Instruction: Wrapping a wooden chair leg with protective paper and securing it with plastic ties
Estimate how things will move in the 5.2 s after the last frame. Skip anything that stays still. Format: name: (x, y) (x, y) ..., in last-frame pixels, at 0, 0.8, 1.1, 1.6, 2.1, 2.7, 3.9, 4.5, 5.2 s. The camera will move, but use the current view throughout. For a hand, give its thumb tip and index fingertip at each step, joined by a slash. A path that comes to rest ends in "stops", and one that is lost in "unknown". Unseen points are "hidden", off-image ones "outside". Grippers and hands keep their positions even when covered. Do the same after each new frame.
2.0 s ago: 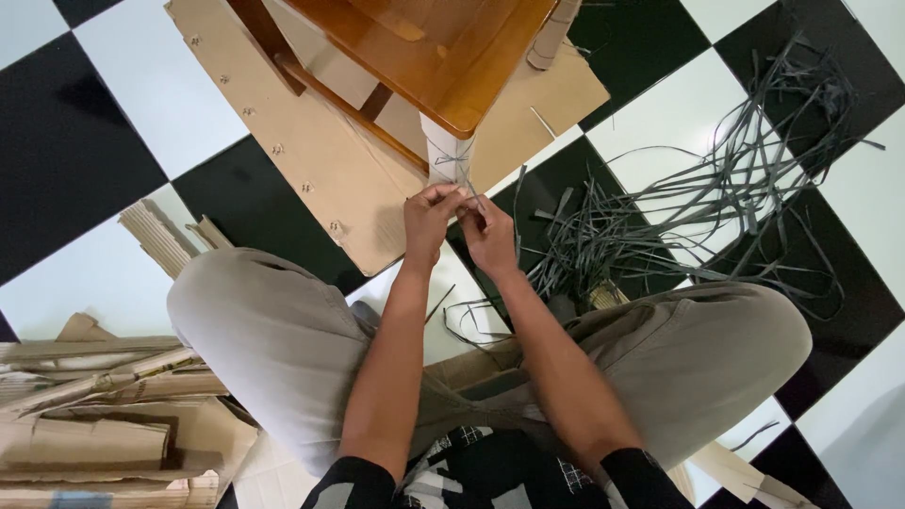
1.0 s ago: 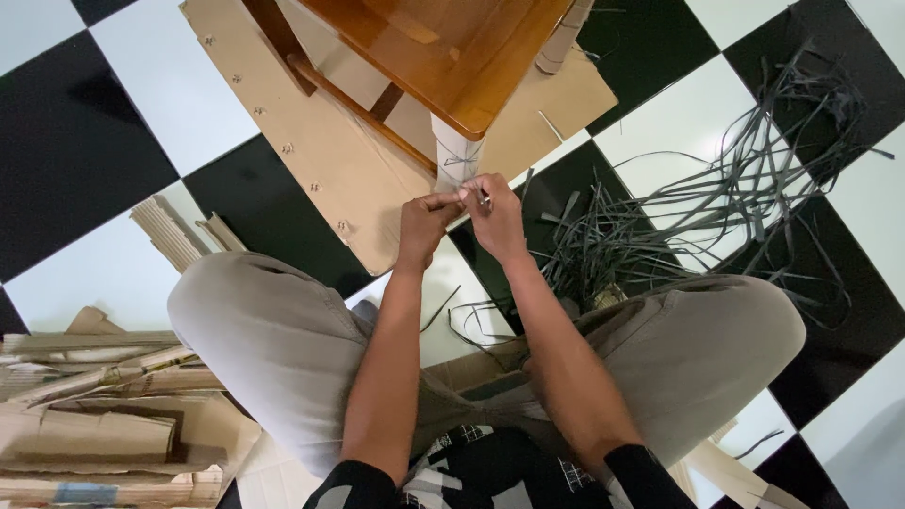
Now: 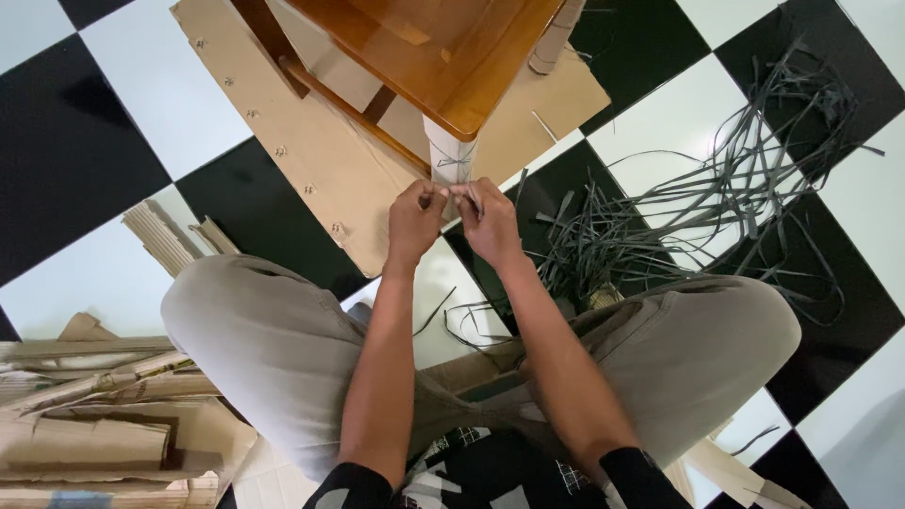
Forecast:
left hand: (444, 195)/(444, 195) (436, 184)/(443, 185) (450, 186)/(450, 187) (447, 188)/(446, 190) (450, 202)/(452, 186) (452, 197)/(446, 191) (436, 175)/(433, 175) (434, 192)/(435, 189) (441, 204)/(447, 186)
right hand: (457, 197)/(452, 192) (455, 192)/(458, 193) (458, 193)/(460, 192) (455, 192)/(455, 186) (461, 192)/(458, 191) (461, 195)/(460, 190) (473, 188)/(466, 181) (476, 192)/(466, 183) (477, 185)/(470, 176)

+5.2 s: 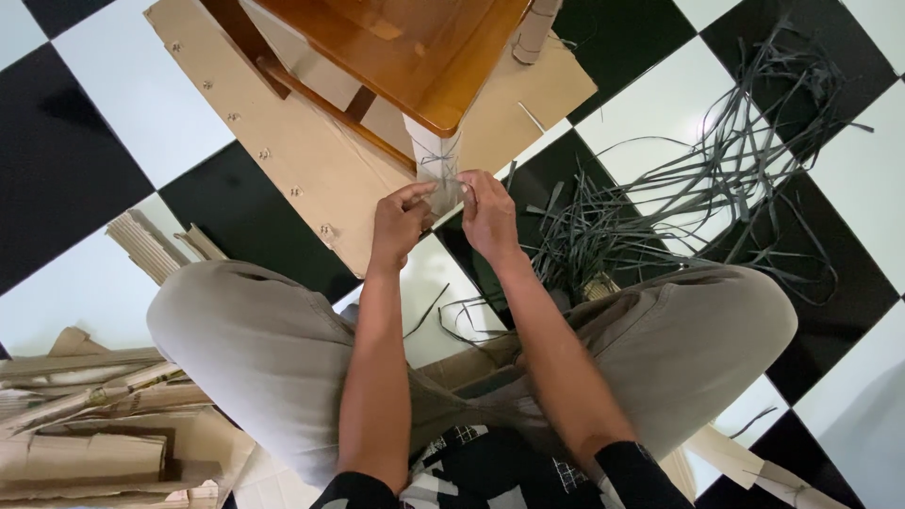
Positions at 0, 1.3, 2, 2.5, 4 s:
left hand: (428, 205)/(435, 187) (453, 202)/(448, 195) (448, 202)/(450, 202) (446, 209)/(455, 204) (439, 182)/(437, 189)
right hand: (463, 185)/(456, 177) (444, 209)/(445, 214) (444, 190)/(449, 192) (445, 189)/(443, 184) (443, 187)/(441, 184)

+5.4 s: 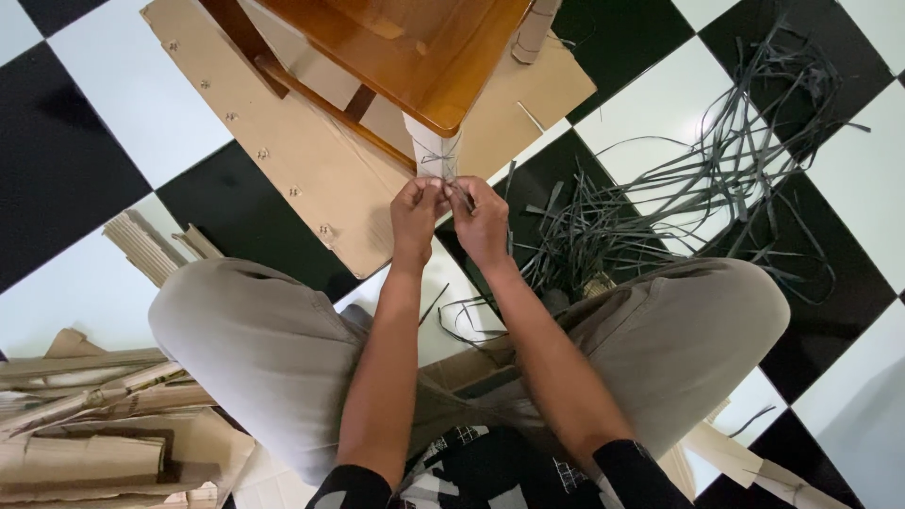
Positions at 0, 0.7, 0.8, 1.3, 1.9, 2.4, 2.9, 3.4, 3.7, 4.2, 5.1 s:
right hand: (448, 187)/(450, 187) (448, 186)/(444, 184) (446, 189)/(442, 186) (443, 190)/(440, 186) (443, 190)/(441, 191) (443, 187)/(446, 189) (442, 187)/(446, 190) (454, 193)/(455, 191) (457, 191)/(459, 194) (456, 197)/(458, 201) (453, 200)/(451, 205)

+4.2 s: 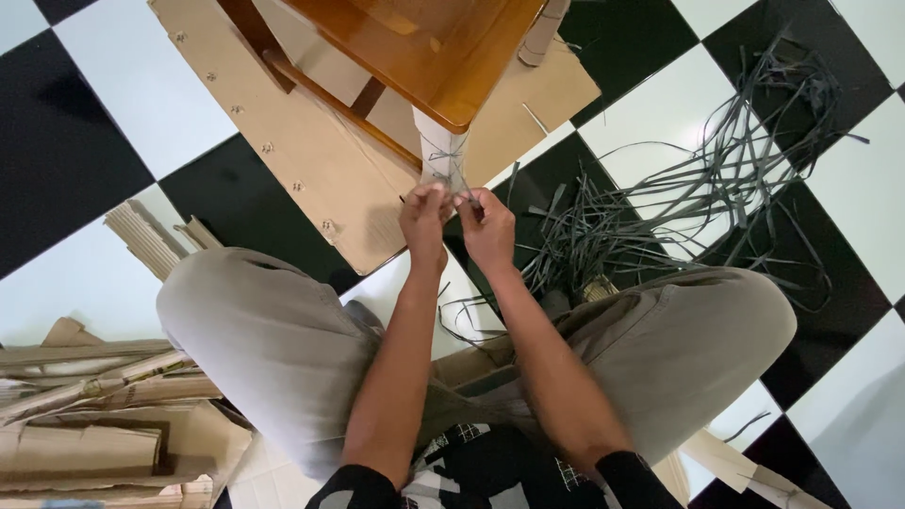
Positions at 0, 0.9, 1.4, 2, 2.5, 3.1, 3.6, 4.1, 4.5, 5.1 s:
dark plastic tie strip: (448, 182) (449, 183) (452, 177) (447, 157) stops
dark plastic tie strip: hidden hidden hidden hidden (556, 228) (513, 205) (494, 207) (480, 201) (470, 205) (469, 205)
left hand: (437, 188)/(434, 189) (445, 185)/(444, 181) (452, 190)/(451, 195) (494, 245)/(489, 247) (494, 252)/(492, 251) (492, 228)/(489, 223) (489, 225)/(493, 220) (473, 201)/(476, 198) (457, 193)/(456, 200) (465, 196)/(463, 202)
right hand: (459, 199)/(460, 203) (456, 202)/(453, 207) (458, 218)/(458, 217) (535, 230)/(532, 229) (556, 234)/(563, 230) (523, 209)/(526, 192) (497, 198)/(499, 190) (488, 202)/(482, 197) (486, 216)/(480, 213) (477, 204)/(470, 206)

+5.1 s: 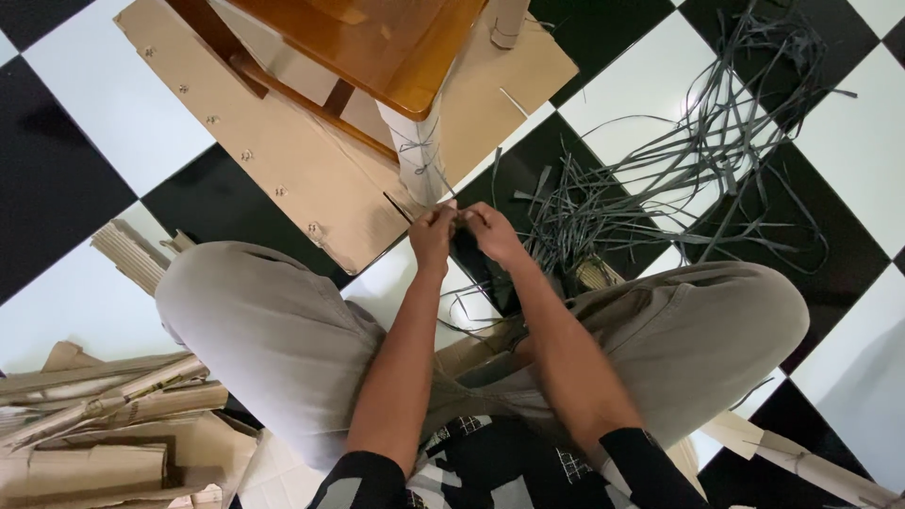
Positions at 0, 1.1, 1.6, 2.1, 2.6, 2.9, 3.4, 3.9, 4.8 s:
dark plastic tie strip: (460, 213) (449, 212) (446, 177) (416, 153) (449, 148) (447, 146) (428, 151) (433, 181) (437, 209)
left hand: (454, 205)/(453, 210) (424, 201)/(425, 203) (378, 157)/(371, 151) (401, 159)/(408, 148) (392, 153)/(386, 148) (381, 148)/(373, 140) (404, 152)/(407, 147) (398, 185)/(398, 189) (433, 202)/(433, 207)
right hand: (468, 212)/(461, 213) (466, 215)/(471, 223) (514, 156)/(515, 161) (441, 151)/(432, 147) (453, 145)/(449, 147) (455, 142)/(451, 146) (441, 136)/(437, 137) (461, 157)/(469, 168) (441, 220)/(440, 220)

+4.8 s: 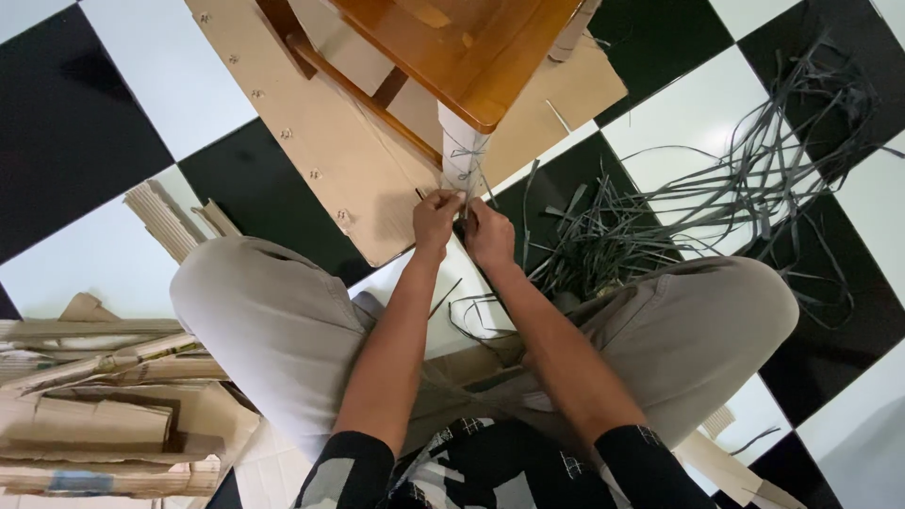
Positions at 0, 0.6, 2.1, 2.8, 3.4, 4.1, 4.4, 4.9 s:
right hand: (469, 213)/(468, 213) (459, 225)/(464, 232) (474, 201)/(475, 202) (471, 204)/(465, 197) (467, 199)/(464, 197) (468, 194)/(475, 186) (470, 198)/(466, 192) (472, 199)/(468, 196)

